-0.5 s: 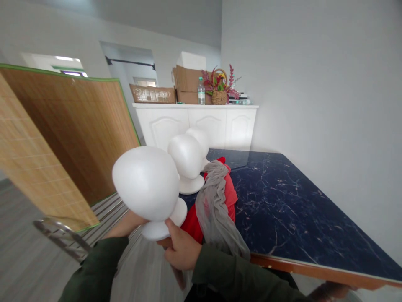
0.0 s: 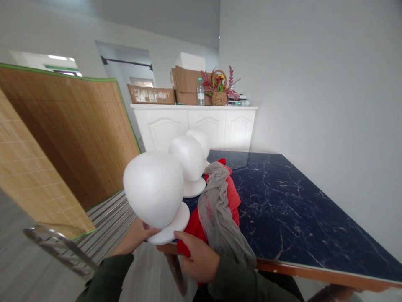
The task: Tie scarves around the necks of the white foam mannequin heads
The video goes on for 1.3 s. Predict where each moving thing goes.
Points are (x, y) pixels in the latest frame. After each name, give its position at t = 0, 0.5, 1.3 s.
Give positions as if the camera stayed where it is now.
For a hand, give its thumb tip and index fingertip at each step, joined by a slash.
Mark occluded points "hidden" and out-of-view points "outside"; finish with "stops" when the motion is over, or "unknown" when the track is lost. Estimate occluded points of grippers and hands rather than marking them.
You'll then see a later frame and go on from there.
left hand: (160, 227)/(159, 207) (207, 279)/(188, 254) (280, 237)/(275, 222)
right hand: (184, 260)/(174, 233) (274, 232)/(268, 218) (265, 238)/(260, 222)

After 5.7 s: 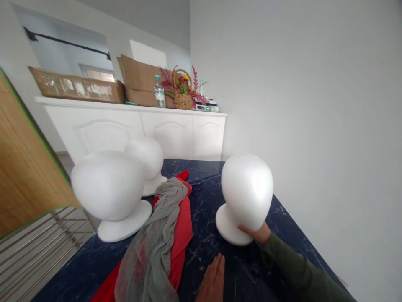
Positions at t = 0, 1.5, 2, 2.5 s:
white foam mannequin head: (246, 197) (236, 230) stops
gray sheer scarf: (154, 243) (163, 262) (180, 253) (231, 264)
left hand: (223, 289)/(224, 259) (152, 274)/(157, 279) (144, 281)/(154, 257) (157, 261)/(170, 244)

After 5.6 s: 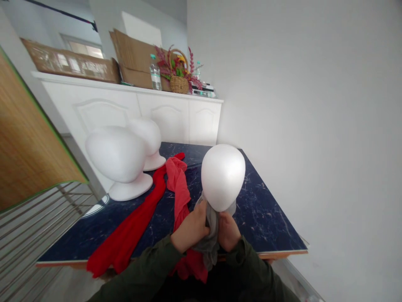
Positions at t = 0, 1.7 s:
white foam mannequin head: (223, 180) (255, 158)
gray sheer scarf: (212, 226) (238, 214)
left hand: (205, 226)/(212, 205) (247, 184)/(243, 165)
right hand: (215, 213)/(205, 211) (248, 187)/(248, 175)

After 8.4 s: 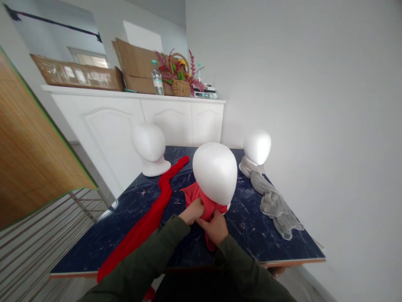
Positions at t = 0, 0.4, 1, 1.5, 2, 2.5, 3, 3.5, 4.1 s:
white foam mannequin head: (215, 176) (206, 172) (215, 177) (212, 176) (249, 175) (273, 170) stops
coral pink scarf: (206, 205) (207, 205) (204, 205) (202, 209) (235, 203) (259, 191) (257, 195) stops
bright red scarf: (150, 220) (150, 220) (150, 220) (150, 220) (150, 220) (150, 220) (150, 220) (168, 208) (224, 213)
right hand: (199, 220)/(204, 213) (214, 213)/(213, 218) (225, 213)/(221, 206) (224, 209)/(226, 198) (247, 208)/(248, 197) (268, 200)/(272, 192) (265, 215)/(278, 205) (205, 232)/(198, 235) (231, 220)/(231, 208)

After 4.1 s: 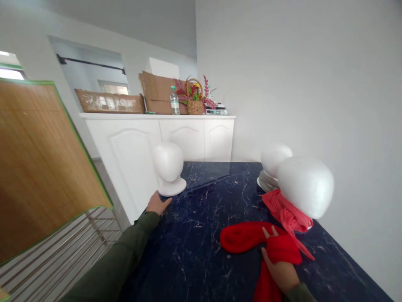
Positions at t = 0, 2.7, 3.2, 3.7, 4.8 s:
bright red scarf: (267, 243) hidden outside (296, 270) outside
left hand: (172, 198)/(162, 192) (148, 286)/(149, 266) unknown

